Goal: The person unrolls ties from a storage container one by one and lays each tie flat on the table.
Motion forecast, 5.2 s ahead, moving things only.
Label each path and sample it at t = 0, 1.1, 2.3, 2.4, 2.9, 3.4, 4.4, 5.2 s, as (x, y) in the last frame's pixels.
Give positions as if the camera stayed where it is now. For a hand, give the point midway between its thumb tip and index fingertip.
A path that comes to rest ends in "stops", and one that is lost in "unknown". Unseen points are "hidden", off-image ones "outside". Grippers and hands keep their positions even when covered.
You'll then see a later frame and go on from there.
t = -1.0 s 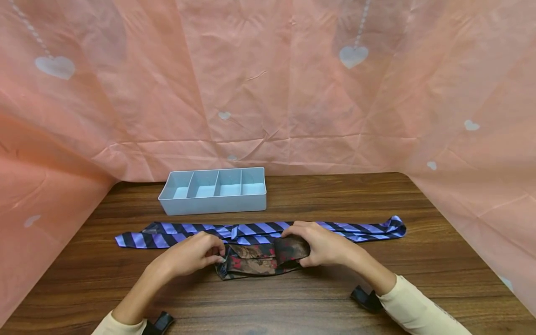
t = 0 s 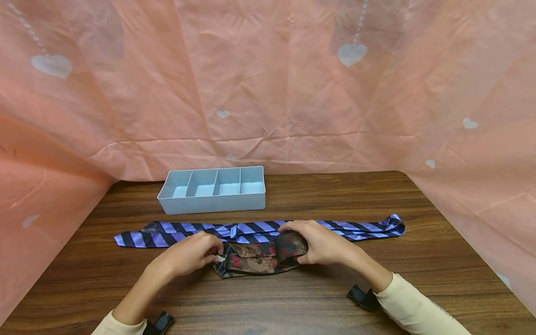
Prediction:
brown floral tie: (264, 257) (273, 256) (278, 256) (278, 256) (284, 255) (289, 255) (294, 254) (296, 254)
right hand: (291, 245) (311, 235) (327, 245) (328, 244) (335, 235) (352, 231) (368, 245) (366, 245)

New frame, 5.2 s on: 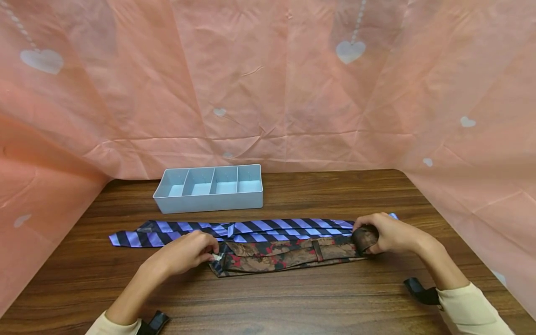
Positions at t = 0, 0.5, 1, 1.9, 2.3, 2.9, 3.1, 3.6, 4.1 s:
brown floral tie: (293, 253) (297, 252) (301, 251) (302, 252) (302, 251) (302, 253) (299, 254) (292, 252) (280, 251)
left hand: (222, 257) (222, 256) (222, 256) (225, 257) (227, 254) (222, 253) (220, 252) (212, 242) (196, 242)
right hand: (364, 245) (373, 236) (389, 234) (389, 242) (388, 243) (386, 241) (384, 239) (378, 234) (368, 232)

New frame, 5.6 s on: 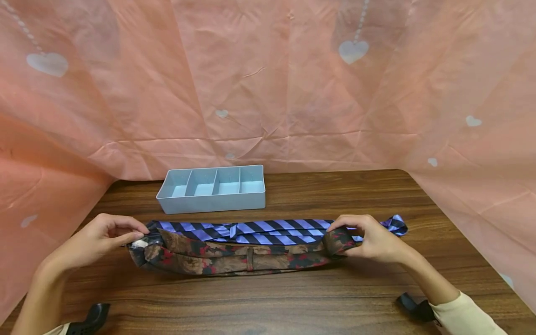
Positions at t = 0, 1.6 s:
brown floral tie: (241, 258) (209, 260)
left hand: (149, 235) (115, 247)
right hand: (336, 242) (305, 247)

